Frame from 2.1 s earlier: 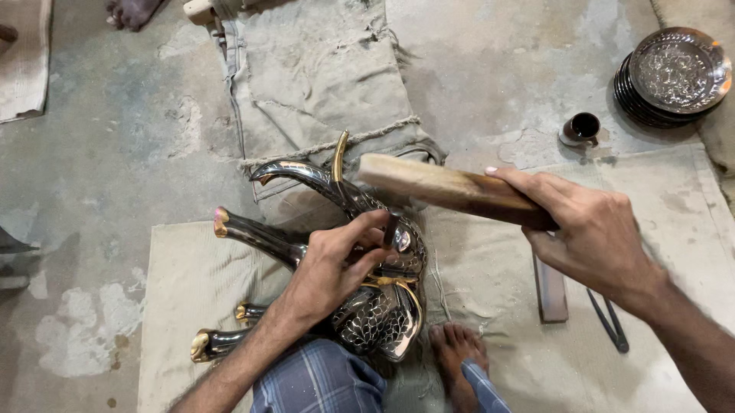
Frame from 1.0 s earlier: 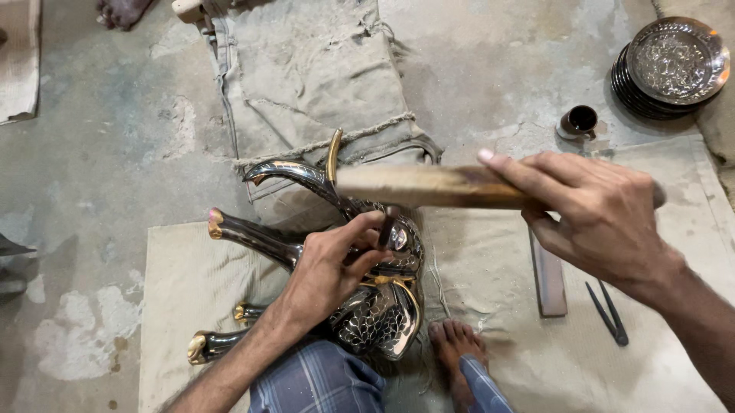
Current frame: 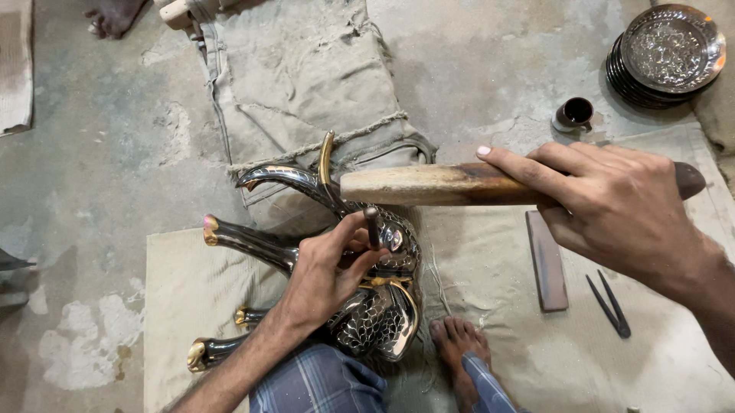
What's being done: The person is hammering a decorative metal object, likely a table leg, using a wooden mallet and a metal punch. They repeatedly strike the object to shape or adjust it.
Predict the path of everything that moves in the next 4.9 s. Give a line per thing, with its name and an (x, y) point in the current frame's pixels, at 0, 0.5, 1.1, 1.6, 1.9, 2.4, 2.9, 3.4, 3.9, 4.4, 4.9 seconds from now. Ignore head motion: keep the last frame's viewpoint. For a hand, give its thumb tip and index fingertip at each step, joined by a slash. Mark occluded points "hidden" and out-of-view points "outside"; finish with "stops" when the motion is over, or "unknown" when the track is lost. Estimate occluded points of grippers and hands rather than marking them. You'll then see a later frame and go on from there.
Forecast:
wooden mallet stick: (511, 185) (500, 185) (510, 195) (574, 236) (503, 272) (510, 244) (525, 181) (507, 202) (517, 198) (533, 202) (537, 190)
dark metal punch: (373, 229) (374, 230) (401, 232) (430, 249) (443, 269) (392, 228) (386, 241) (381, 243) (375, 244) (376, 247) (383, 245)
left hand: (380, 253)/(373, 216) (382, 253)/(373, 219) (390, 256)/(398, 218) (400, 268)/(429, 236) (395, 267)/(443, 254) (384, 255)/(390, 215) (384, 263)/(387, 224) (390, 263)/(381, 230) (387, 263)/(376, 235) (387, 265)/(377, 235) (389, 266)/(376, 250)
right hand: (532, 197)/(492, 157) (528, 212)/(493, 160) (531, 210)/(517, 163) (517, 260)/(547, 222) (490, 285)/(505, 266) (507, 272)/(515, 226) (527, 222)/(534, 160) (525, 219)/(496, 176) (531, 207)/(505, 174) (535, 201)/(498, 174) (553, 211)/(532, 163)

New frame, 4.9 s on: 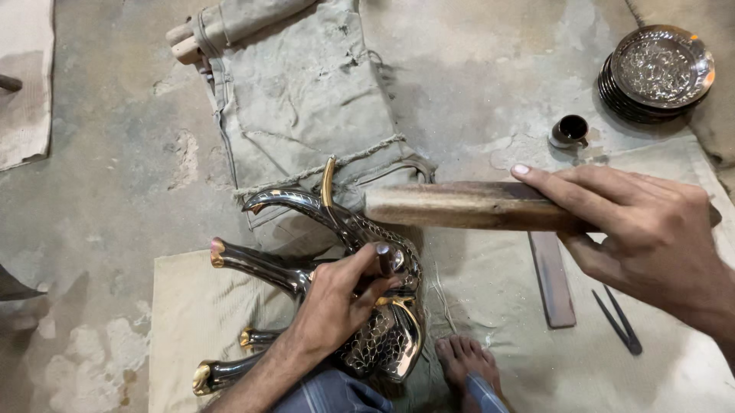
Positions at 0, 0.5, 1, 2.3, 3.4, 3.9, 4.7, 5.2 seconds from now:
wooden mallet stick: (534, 206) (539, 222) (520, 210) (529, 214) (530, 211) (539, 215) (574, 252) (523, 267)
dark metal punch: (386, 263) (387, 263) (376, 264) (383, 263) (385, 268) (391, 265) (442, 266) (401, 259)
left hand: (392, 283)/(380, 268) (392, 282)/(383, 259) (394, 281)/(383, 258) (398, 284)/(384, 264) (398, 282)/(385, 257) (402, 282)/(393, 249) (419, 287)/(443, 248) (409, 279)/(398, 255)
right hand: (551, 227)/(528, 181) (554, 230)/(508, 193) (529, 229)/(498, 186) (535, 226)/(499, 190) (539, 221)/(491, 192) (557, 222)/(508, 191) (549, 270)/(569, 228) (537, 281)/(507, 246)

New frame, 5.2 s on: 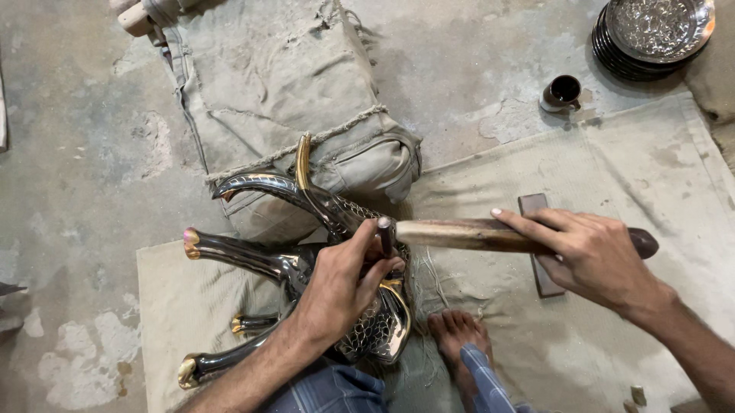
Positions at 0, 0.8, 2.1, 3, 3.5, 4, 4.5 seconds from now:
wooden mallet stick: (519, 237) (502, 187) (538, 188) (530, 221) (519, 254) (521, 258) (529, 254)
dark metal punch: (387, 240) (379, 250) (389, 242) (439, 240) (461, 251) (461, 256) (467, 264)
left hand: (397, 261)/(384, 236) (395, 267)/(383, 245) (401, 257)/(387, 225) (422, 263)/(434, 227) (425, 263)/(456, 237) (435, 257)/(470, 236) (432, 269)/(469, 252)
right hand: (534, 251)/(501, 217) (530, 199)/(495, 143) (555, 195)/(505, 163) (542, 251)/(537, 199) (526, 275)/(537, 238) (516, 286)/(525, 255) (496, 300)/(505, 283)

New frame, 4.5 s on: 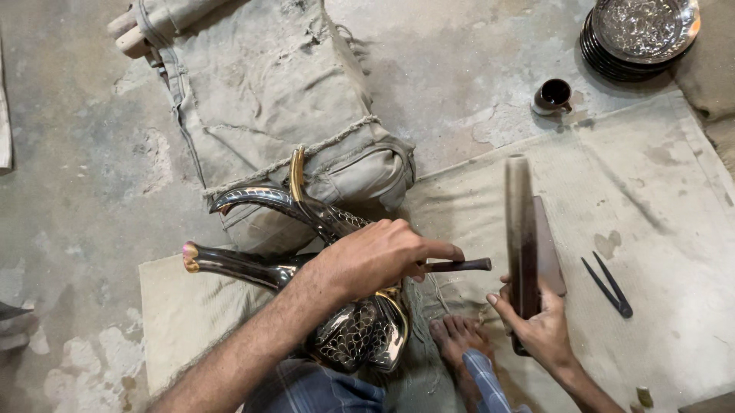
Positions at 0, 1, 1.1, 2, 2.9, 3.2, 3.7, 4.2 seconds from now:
wooden mallet stick: (523, 255) (555, 282) (516, 289) (558, 292) (526, 278) (507, 269) (512, 244) (518, 225)
dark metal punch: (456, 266) (455, 274) (455, 271) (458, 270) (446, 225) (362, 195) (381, 194) (406, 215)
left hand: (421, 272)/(458, 254) (401, 261)/(462, 250) (408, 268)/(460, 251) (426, 255)/(464, 254) (408, 239)/(444, 210) (362, 234)/(361, 182) (378, 231)/(382, 188) (387, 241)/(409, 200)
right hand: (492, 302)/(500, 284) (505, 300)/(514, 293) (495, 305)/(508, 296) (500, 306)/(509, 303) (498, 305)/(506, 300) (497, 310)/(503, 279) (483, 284)/(492, 275) (496, 256)/(506, 249)

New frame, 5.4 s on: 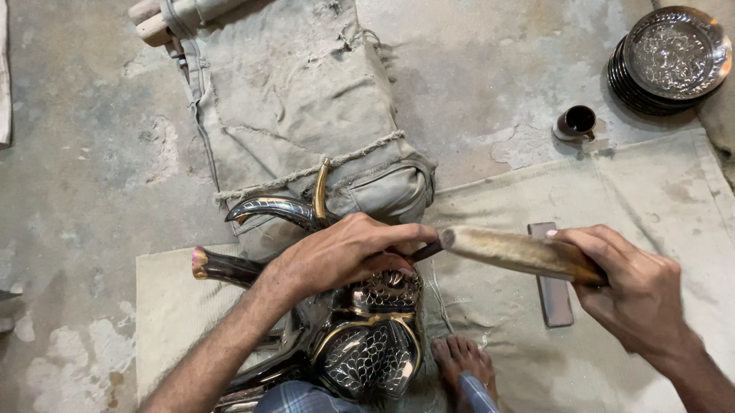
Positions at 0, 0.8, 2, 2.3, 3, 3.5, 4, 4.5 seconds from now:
wooden mallet stick: (546, 258) (592, 230) (558, 240) (563, 229) (568, 225) (567, 215) (561, 216) (584, 201)
left hand: (409, 267)/(440, 234) (407, 273)/(438, 234) (409, 274)/(426, 233) (412, 276)/(432, 233) (409, 274)/(429, 237) (409, 273)/(424, 229) (410, 274)/(427, 231) (407, 272)/(420, 228)
right hand: (569, 274)/(561, 235) (574, 263)/(603, 208) (586, 252)/(568, 200) (584, 244)/(576, 197) (578, 251)/(569, 187) (579, 246)/(579, 186) (587, 239)/(568, 185) (587, 241)/(594, 170)

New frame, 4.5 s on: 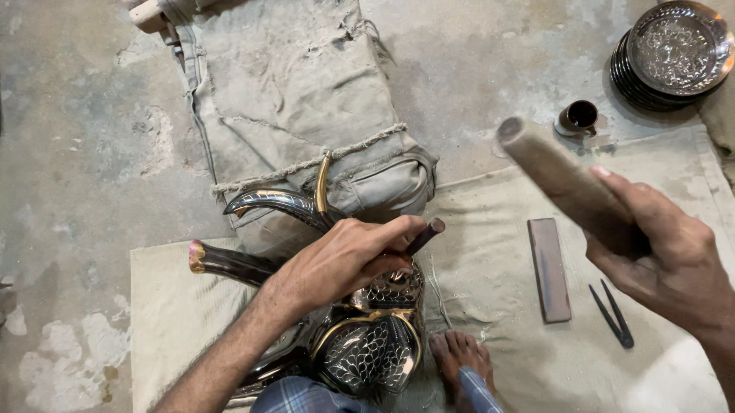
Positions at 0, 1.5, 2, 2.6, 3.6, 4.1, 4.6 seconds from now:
wooden mallet stick: (586, 198) (584, 207) (578, 208) (560, 232) (562, 213) (565, 204) (515, 219)
dark metal punch: (420, 239) (419, 247) (421, 249) (419, 255) (415, 253) (411, 248) (397, 225)
left hand: (408, 267)/(421, 223) (408, 276)/(423, 233) (408, 278)/(422, 232) (406, 279)/(423, 237) (403, 277)/(413, 235) (401, 272)/(406, 231) (405, 252)/(396, 210)
right hand: (588, 239)/(597, 168) (581, 236)/(586, 169) (578, 241)/(588, 172) (573, 244)/(549, 202) (564, 247)/(567, 179) (562, 239)/(568, 164) (532, 248)/(517, 194)

